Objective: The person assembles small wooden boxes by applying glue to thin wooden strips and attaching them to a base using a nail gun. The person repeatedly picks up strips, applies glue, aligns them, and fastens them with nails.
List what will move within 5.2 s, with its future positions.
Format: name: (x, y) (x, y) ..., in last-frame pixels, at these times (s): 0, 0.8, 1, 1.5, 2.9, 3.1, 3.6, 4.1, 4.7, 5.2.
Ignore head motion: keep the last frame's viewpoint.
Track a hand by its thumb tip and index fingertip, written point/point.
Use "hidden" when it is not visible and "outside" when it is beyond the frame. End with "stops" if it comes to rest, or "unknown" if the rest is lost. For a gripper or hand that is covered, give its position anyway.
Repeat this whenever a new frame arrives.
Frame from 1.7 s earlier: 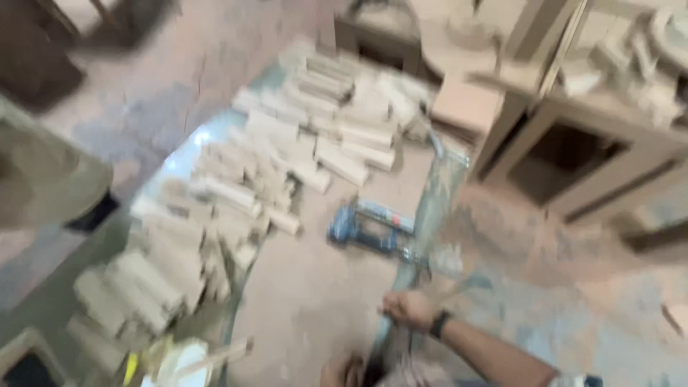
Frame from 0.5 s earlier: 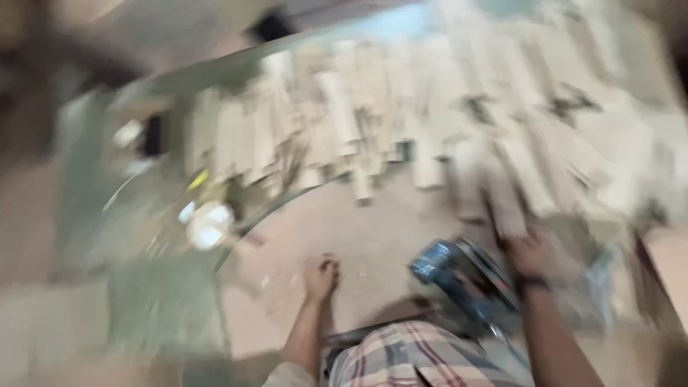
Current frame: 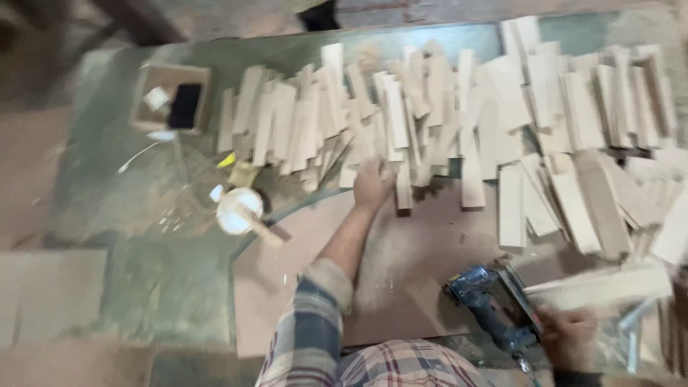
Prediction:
wide grooved wooden strip: (597, 288) (427, 267) (361, 280) (373, 282) (373, 276) (366, 281) (356, 283) (390, 296) (359, 299) (318, 311)
narrow grooved wooden strip: (368, 151) (374, 275) (353, 284) (361, 282) (365, 281) (359, 283) (351, 279) (387, 292) (356, 292) (315, 298)
left hand: (398, 170)/(386, 162) (366, 284)/(367, 265) (356, 291)/(350, 274) (363, 289)/(364, 265) (366, 282)/(368, 258) (365, 282)/(367, 262) (363, 284)/(371, 268) (367, 303)/(364, 296) (337, 340)/(335, 304) (294, 323)/(301, 296)
right hand: (541, 309)/(547, 293) (415, 296)/(415, 289) (363, 300)/(349, 271) (367, 300)/(364, 266) (377, 298)/(367, 261) (373, 303)/(361, 270) (372, 305)/(361, 272) (395, 306)/(396, 286) (376, 302)/(376, 290) (337, 308)/(332, 277)

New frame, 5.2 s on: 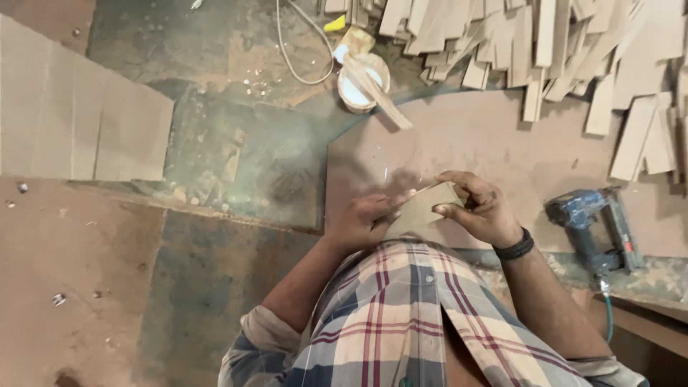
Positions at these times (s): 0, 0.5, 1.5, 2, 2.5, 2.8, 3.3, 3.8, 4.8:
wide grooved wooden strip: (423, 210) (426, 201) (344, 170) (384, 165) (391, 170) (396, 168) (399, 167) (401, 166) (441, 186)
narrow grooved wooden strip: (420, 196) (423, 188) (341, 167) (382, 162) (389, 167) (394, 164) (397, 164) (399, 162) (433, 177)
wooden glue spreader stick: (374, 88) (374, 88) (418, 154) (442, 170) (449, 170) (459, 181) (458, 174) (467, 164) (519, 120)
left hand: (394, 217)/(413, 190) (403, 207)/(420, 178) (327, 191)/(342, 169) (360, 181)/(383, 164) (369, 188)/(392, 172) (374, 187)/(398, 170) (377, 183)/(400, 166) (379, 182)/(401, 167) (416, 184)/(433, 160)
right hand: (439, 210)/(440, 178) (445, 200)/(443, 171) (435, 181)/(428, 156) (461, 205)/(452, 176) (469, 212)/(461, 184) (470, 220)/(463, 192) (479, 214)/(472, 185) (491, 206)/(480, 179) (457, 164)/(475, 124)

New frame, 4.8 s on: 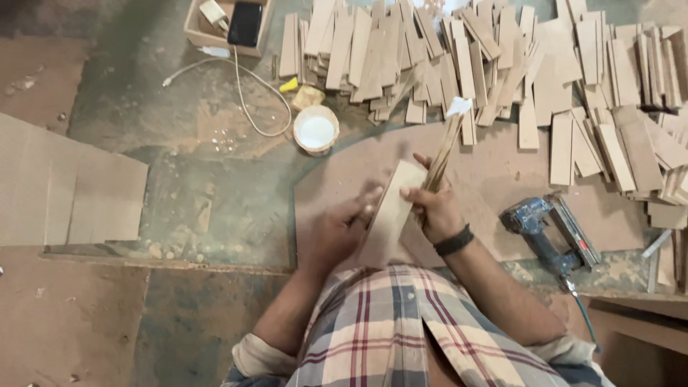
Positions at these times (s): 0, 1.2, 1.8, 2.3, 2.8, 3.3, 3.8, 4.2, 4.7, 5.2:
wide grooved wooden strip: (393, 213) (364, 187) (355, 186) (358, 187) (358, 191) (358, 192) (357, 191) (354, 191) (341, 201) (290, 220)
narrow grooved wooden strip: (385, 206) (364, 179) (355, 179) (358, 179) (358, 182) (359, 184) (357, 183) (355, 184) (342, 194) (280, 216)
wooden glue spreader stick: (445, 148) (416, 197) (404, 199) (402, 211) (412, 201) (422, 198) (403, 213) (402, 211) (404, 197) (324, 137)
left hand: (368, 214)/(378, 191) (367, 193)/(367, 182) (358, 192)/(355, 182) (361, 194)/(358, 183) (357, 198)/(357, 186) (357, 201)/(356, 189) (358, 198)/(357, 186) (356, 199)/(355, 187) (343, 209)/(342, 198) (295, 229)/(288, 230)
right hand: (406, 193)/(416, 157) (435, 225)/(429, 200) (426, 231)/(418, 207) (424, 237)/(416, 216) (434, 228)/(430, 206) (437, 224)/(435, 203) (427, 239)/(422, 218) (421, 240)/(414, 219) (430, 227)/(424, 206) (345, 161)/(343, 136)

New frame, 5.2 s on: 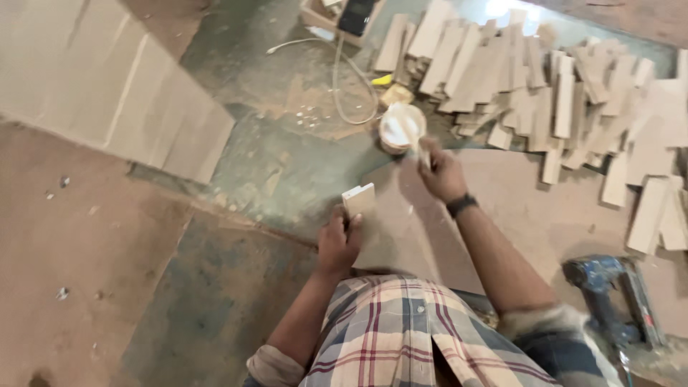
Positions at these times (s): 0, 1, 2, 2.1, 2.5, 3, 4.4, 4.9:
wide grooved wooden strip: (362, 206) (496, 239) (443, 241) (442, 242) (443, 246) (470, 242) (456, 244) (457, 245)
narrow grooved wooden strip: (350, 200) (379, 220) (366, 217) stops
thin square brown base panel: hidden outside outside outside outside outside (471, 231) (469, 233)
left hand: (361, 216)/(352, 216) (374, 211)/(368, 202) (425, 252)/(427, 226) (422, 253)/(425, 226) (424, 259)/(428, 229) (507, 279)/(515, 241) (423, 231)/(416, 225) (417, 224)/(415, 225)
right hand: (421, 167)/(425, 142) (496, 260)/(499, 248) unknown

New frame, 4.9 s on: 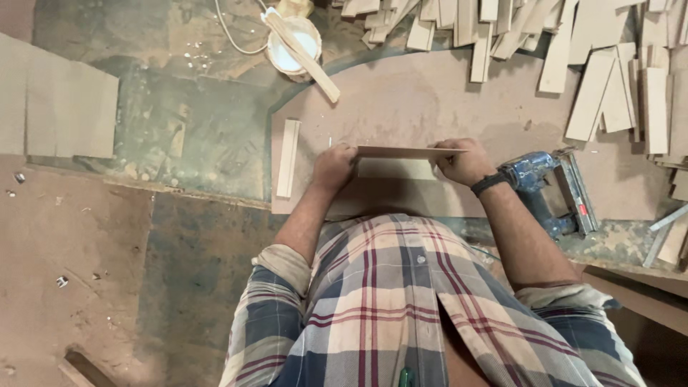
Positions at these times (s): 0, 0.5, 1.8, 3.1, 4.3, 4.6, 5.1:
narrow grooved wooden strip: (288, 158) (288, 158) (293, 169) (408, 155) (418, 158) (410, 157) (412, 160)
thin square brown base panel: (411, 153) (409, 159) (402, 164) stops
left hand: (356, 154)/(355, 155) (357, 158)/(361, 159) (306, 193)/(288, 174) (366, 155)/(370, 147) (338, 153)/(337, 140) (405, 184)/(404, 163) (414, 185)/(417, 153)
right hand: (438, 158)/(433, 155) (442, 162)/(436, 163) (446, 190)/(447, 184) (443, 170)/(419, 153) (518, 165)/(532, 143) (469, 199)/(470, 187) (485, 194)/(485, 182)

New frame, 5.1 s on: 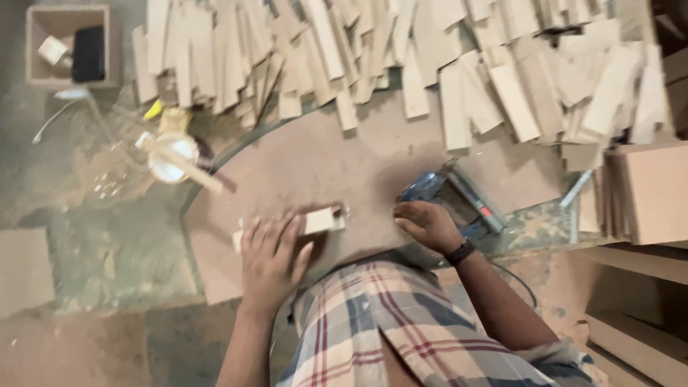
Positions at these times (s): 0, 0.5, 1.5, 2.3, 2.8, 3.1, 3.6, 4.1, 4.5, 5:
narrow grooved wooden strip: (288, 229) (274, 238) stops
wide grooved wooden strip: (497, 59) (491, 45) (456, 86) (373, 186) (405, 186) (397, 184) (400, 210) (384, 213) (380, 205) (378, 205)
narrow grooved wooden strip: hidden hidden hidden (215, 43) (199, 95) (175, 223) (245, 252) (256, 249) (256, 251) (261, 244)
left hand: (307, 246)/(296, 218) (329, 280)/(326, 265) (226, 248)/(218, 241) (230, 61)/(209, 41) (184, 106)/(179, 74) (194, 248)/(192, 225) (254, 249)/(253, 257) (270, 254)/(266, 241) (272, 254)/(268, 244) (277, 250)/(272, 233)
right hand: (399, 220)/(398, 208) (476, 64)/(493, 48) (477, 95)/(479, 93) (397, 194)/(403, 182) (414, 189)/(414, 171) (404, 181)/(404, 167) (397, 210)/(398, 199) (374, 216)/(378, 202) (367, 211)/(373, 204) (365, 219)/(373, 210)

